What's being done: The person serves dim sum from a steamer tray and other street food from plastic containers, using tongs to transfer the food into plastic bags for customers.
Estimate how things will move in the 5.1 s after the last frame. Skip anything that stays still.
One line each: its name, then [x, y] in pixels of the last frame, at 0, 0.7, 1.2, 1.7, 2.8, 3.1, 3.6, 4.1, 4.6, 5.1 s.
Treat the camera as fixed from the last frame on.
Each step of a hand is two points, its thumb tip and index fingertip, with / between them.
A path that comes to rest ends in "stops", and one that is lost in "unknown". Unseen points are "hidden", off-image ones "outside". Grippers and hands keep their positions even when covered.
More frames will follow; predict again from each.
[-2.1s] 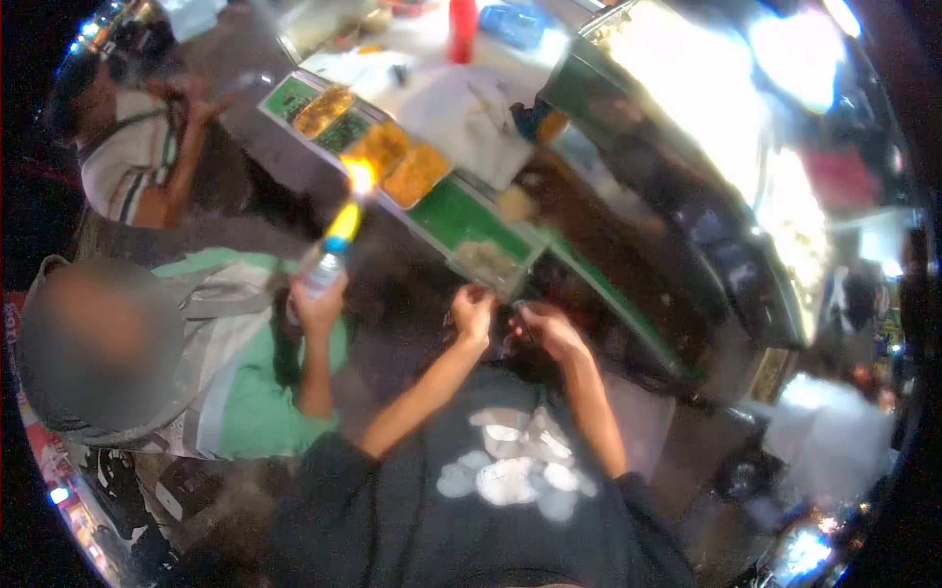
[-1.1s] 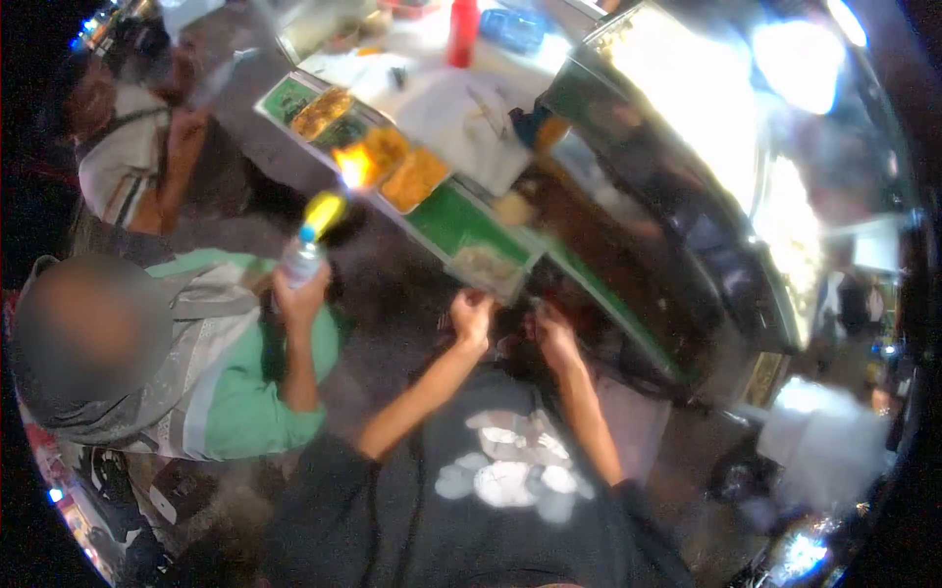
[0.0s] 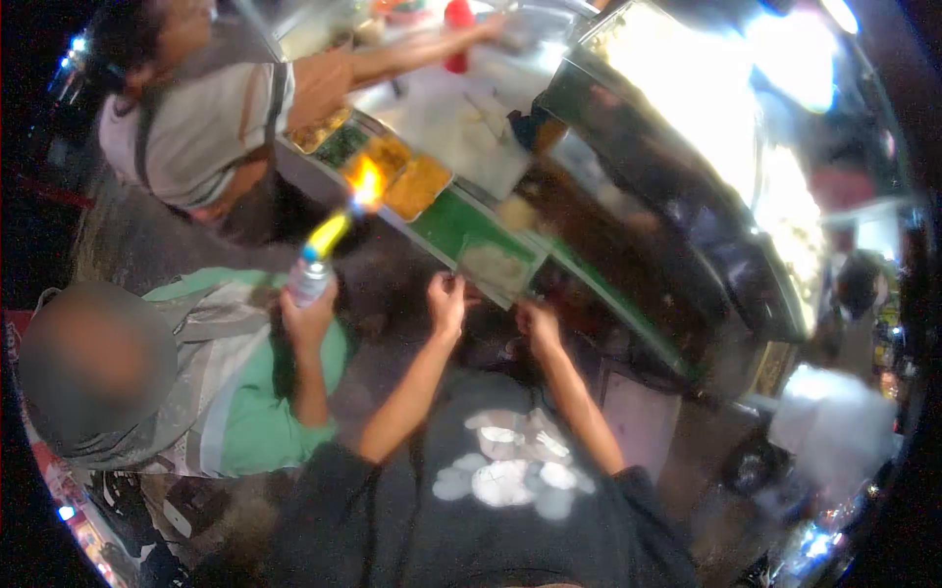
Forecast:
clear plastic box of dim sum: [492, 268] [496, 263] [497, 265] [495, 266] [501, 262] [507, 266] [508, 258] [488, 265] stops
small metal stapler: [523, 307] [527, 306] [530, 302] [529, 300] hidden hidden hidden hidden [493, 312] [487, 305]
left hand: [459, 272]/[460, 276] [458, 267]/[455, 265] [460, 270]/[456, 269] [467, 290]/[462, 286] [483, 297]/[475, 291] [484, 299]/[475, 293] [485, 290]/[476, 284] [470, 292]/[462, 288] [475, 289]/[469, 288] [464, 295]/[456, 295]
right hand: [521, 298]/[522, 309] [525, 294]/[523, 300] [526, 291]/[525, 298] [524, 291]/[522, 303] [583, 249]/[601, 237] [595, 255]/[610, 236] [620, 241]/[628, 230] [626, 283]/[636, 277] [502, 303]/[501, 290] [476, 290]/[471, 304]

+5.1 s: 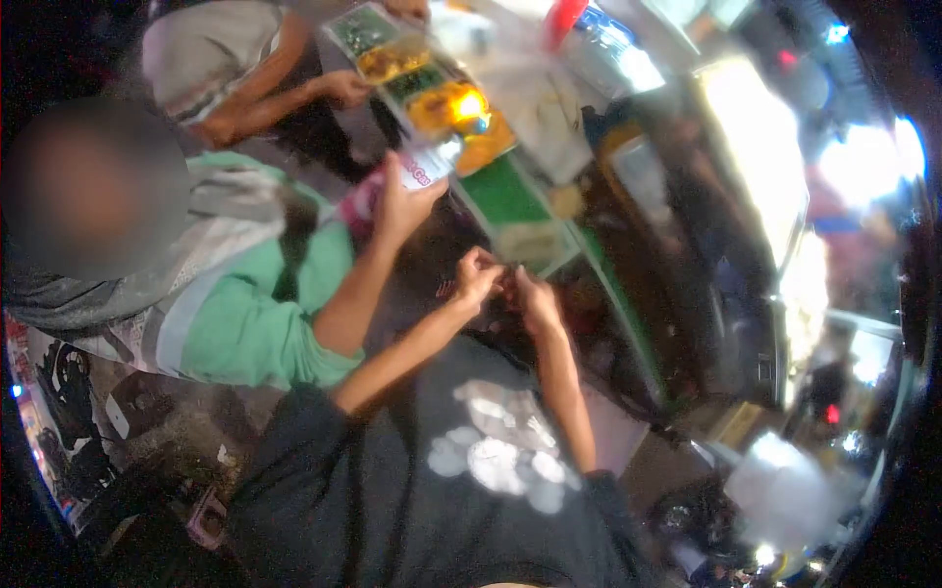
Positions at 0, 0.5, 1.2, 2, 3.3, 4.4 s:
left hand: [488, 262]/[480, 260] [499, 266]/[493, 262] [512, 270]/[496, 249] [482, 261]/[469, 245] [496, 259]/[493, 255] [494, 265]/[489, 263]
right hand: [504, 260]/[494, 273] [517, 266]/[506, 278] [583, 320]/[574, 320] [622, 291]/[627, 286] [605, 226]/[611, 221] [510, 276]/[504, 275]

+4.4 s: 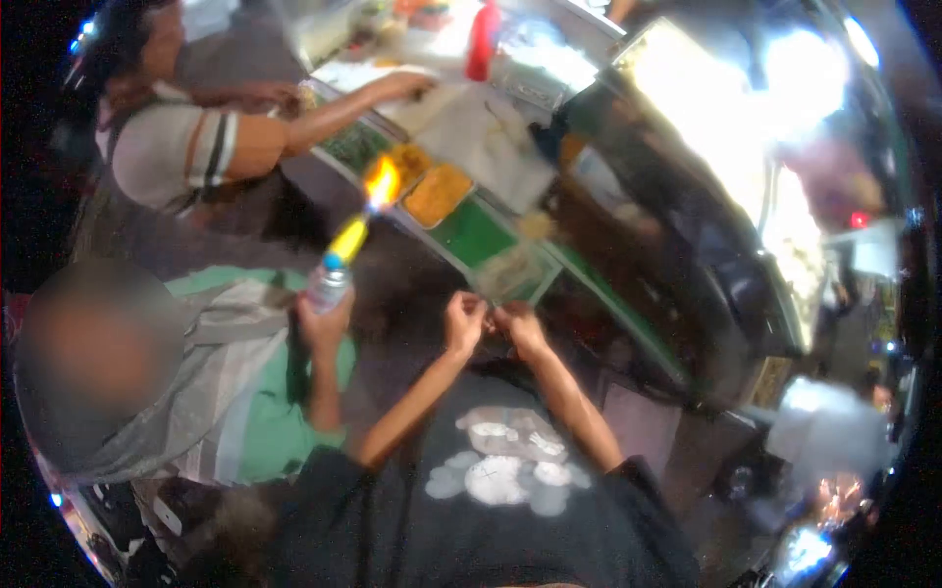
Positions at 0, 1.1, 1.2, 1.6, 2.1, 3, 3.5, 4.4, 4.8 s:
small metal stapler: [496, 315] hidden hidden hidden [539, 304] [370, 316] [371, 312] hidden hidden
left hand: [481, 303]/[477, 301] [483, 300]/[478, 296] [482, 299]/[475, 292] [462, 322]/[461, 324] [530, 307]/[525, 294] [362, 313]/[388, 305] [359, 311]/[379, 308] [377, 400]/[371, 400] [411, 407]/[397, 397]
right hand: [498, 310]/[493, 310] [615, 269]/[630, 255] [642, 290]/[658, 281] [641, 293]/[652, 285] [546, 319]/[545, 314] [388, 329]/[375, 313] [388, 332]/[377, 323] [339, 72]/[333, 74] [338, 82]/[340, 82]

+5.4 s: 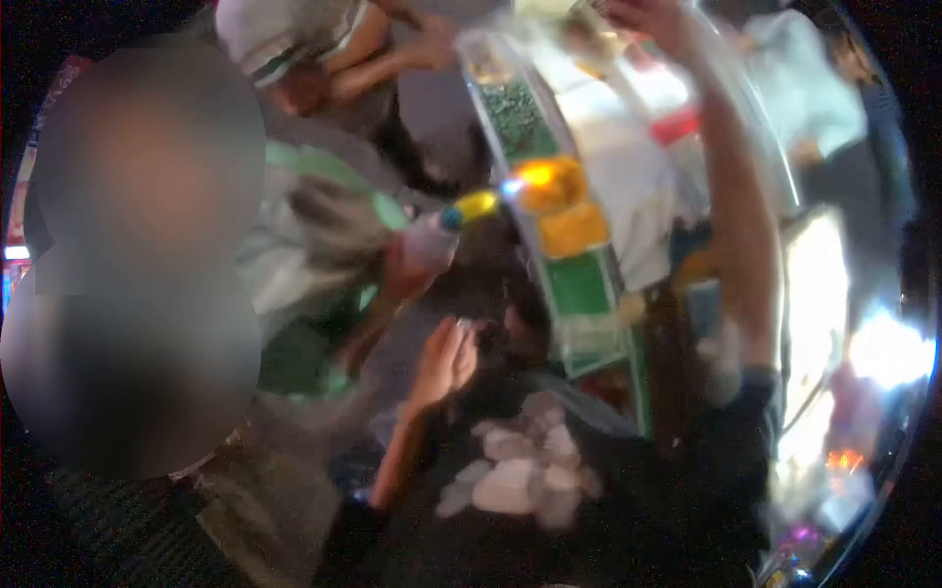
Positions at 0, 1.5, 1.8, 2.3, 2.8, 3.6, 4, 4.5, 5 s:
small metal stapler: [464, 329] [601, 475] [597, 479] [577, 475] [565, 479] [594, 480] [618, 503] [635, 496] [590, 416]
left hand: [459, 328]/[471, 341] [601, 447]/[609, 454] [602, 451]/[612, 457] [589, 437]/[596, 449] [576, 448]/[576, 461] [596, 457]/[599, 456] [619, 494]/[612, 499] [607, 466]/[599, 464] [558, 355]/[552, 355]
right hand: [606, 42]/[599, 38] [603, 496]/[610, 496] [601, 493]/[615, 489] [596, 489]/[604, 485] [593, 489]/[593, 485] [577, 512]/[618, 482] [609, 514]/[621, 493] [630, 495]/[633, 486] [588, 419]/[587, 404]

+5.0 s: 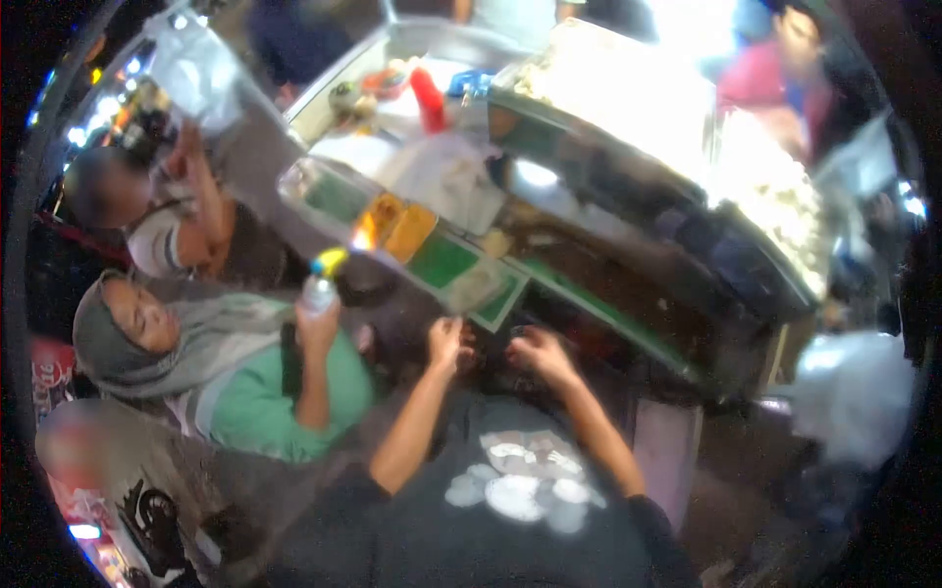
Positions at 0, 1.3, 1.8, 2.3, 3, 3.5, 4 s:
small metal stapler: [521, 338] [490, 304] [494, 302] [506, 305] [587, 248] [570, 259] [634, 278]
left hand: [460, 316]/[462, 321] [389, 315]/[387, 315] [355, 316]/[345, 308] [360, 304]/[336, 299] [461, 310]/[451, 302] [462, 306]/[457, 305] [458, 302]/[441, 297]
right hand: [514, 340]/[515, 332] [489, 295]/[487, 306] [489, 293]/[491, 307] [501, 298]/[507, 304] [590, 261]/[588, 239] [583, 271]/[578, 251] [638, 292]/[644, 273]

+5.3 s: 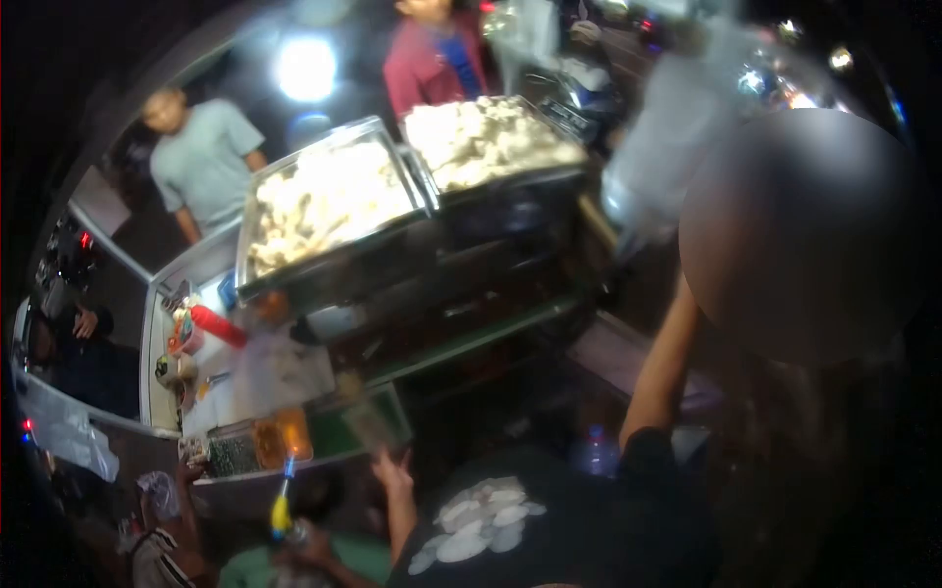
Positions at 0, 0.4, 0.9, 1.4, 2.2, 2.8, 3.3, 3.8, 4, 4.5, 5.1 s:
clear plastic box of dim sum: [374, 425] [375, 426] [377, 424] [375, 427] [385, 435] [427, 411] [496, 408] [542, 411] [548, 401] [543, 400] [520, 403]
clear plastic bag: hidden hidden hidden [671, 278] [519, 326] [513, 393] [444, 412] [484, 434] [476, 423] [493, 453] [454, 413]
left hand: [380, 444]/[376, 443] [383, 446]/[379, 446] [384, 445]/[378, 446] [386, 444]/[378, 443] [390, 452]/[386, 446] [427, 439]/[431, 421] [462, 448]/[471, 437] [453, 427]/[451, 411] [422, 449]/[435, 425] [464, 450]/[475, 425] [447, 408]/[446, 411]
right hand: [720, 201]/[741, 204] [745, 210]/[745, 208] [714, 241]/[713, 237] [665, 310]/[668, 301] [565, 339]/[569, 338] [532, 366]/[513, 358] [500, 406]/[492, 393] [551, 409]/[530, 388] [554, 403]/[534, 385] [544, 397]/[523, 382] [517, 400]/[497, 390]

